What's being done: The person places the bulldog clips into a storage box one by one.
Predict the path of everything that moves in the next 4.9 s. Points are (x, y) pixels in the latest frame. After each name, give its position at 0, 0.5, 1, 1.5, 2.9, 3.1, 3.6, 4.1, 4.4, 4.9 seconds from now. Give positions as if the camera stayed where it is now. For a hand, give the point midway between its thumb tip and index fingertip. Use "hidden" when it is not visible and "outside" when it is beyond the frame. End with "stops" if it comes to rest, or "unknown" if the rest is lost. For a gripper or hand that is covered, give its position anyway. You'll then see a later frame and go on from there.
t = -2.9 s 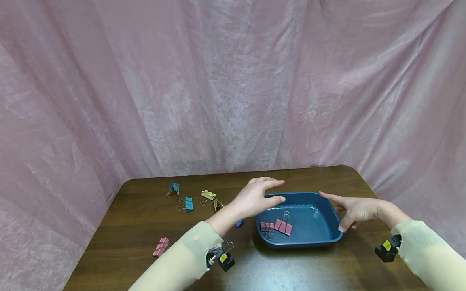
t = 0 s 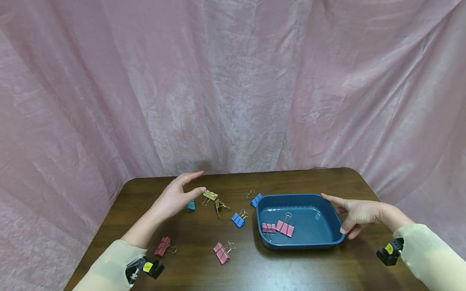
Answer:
left hand: (203, 179) (203, 180) (196, 181) (187, 186) (171, 198) (171, 199) (176, 198) (176, 197) (175, 196) (178, 200)

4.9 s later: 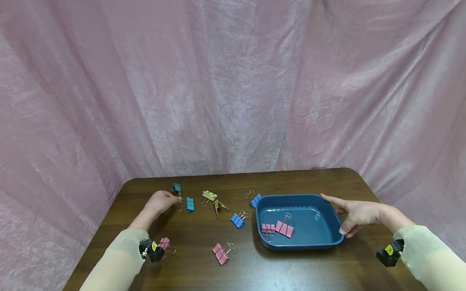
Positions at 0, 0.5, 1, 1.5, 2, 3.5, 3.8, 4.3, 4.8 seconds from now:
teal bulldog clip: (190, 205) (190, 205) (190, 205) (192, 204) (189, 205) (183, 209) (182, 209) (181, 208) (185, 199)

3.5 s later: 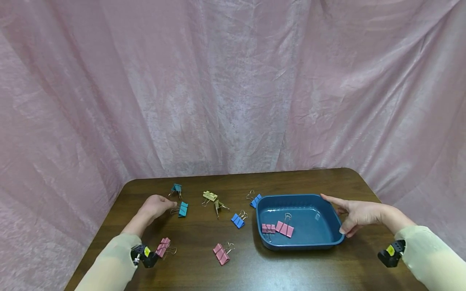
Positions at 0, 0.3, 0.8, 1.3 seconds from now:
teal bulldog clip: (183, 209) (183, 210) (181, 209) (185, 200)

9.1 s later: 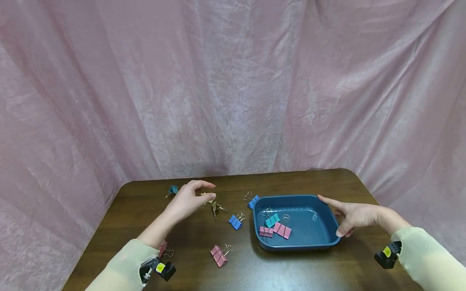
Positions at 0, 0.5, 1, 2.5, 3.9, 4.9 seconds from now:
left hand: (213, 190) (186, 186) (179, 187) (192, 193) (198, 196) (199, 197)

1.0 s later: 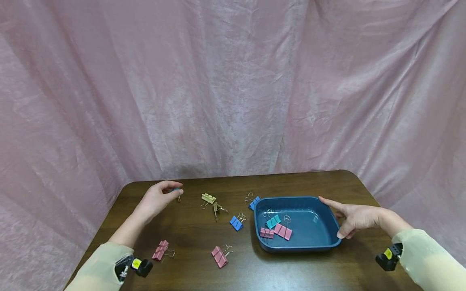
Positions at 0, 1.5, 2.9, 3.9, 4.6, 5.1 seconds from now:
left hand: (181, 187) (194, 194) (200, 197) stops

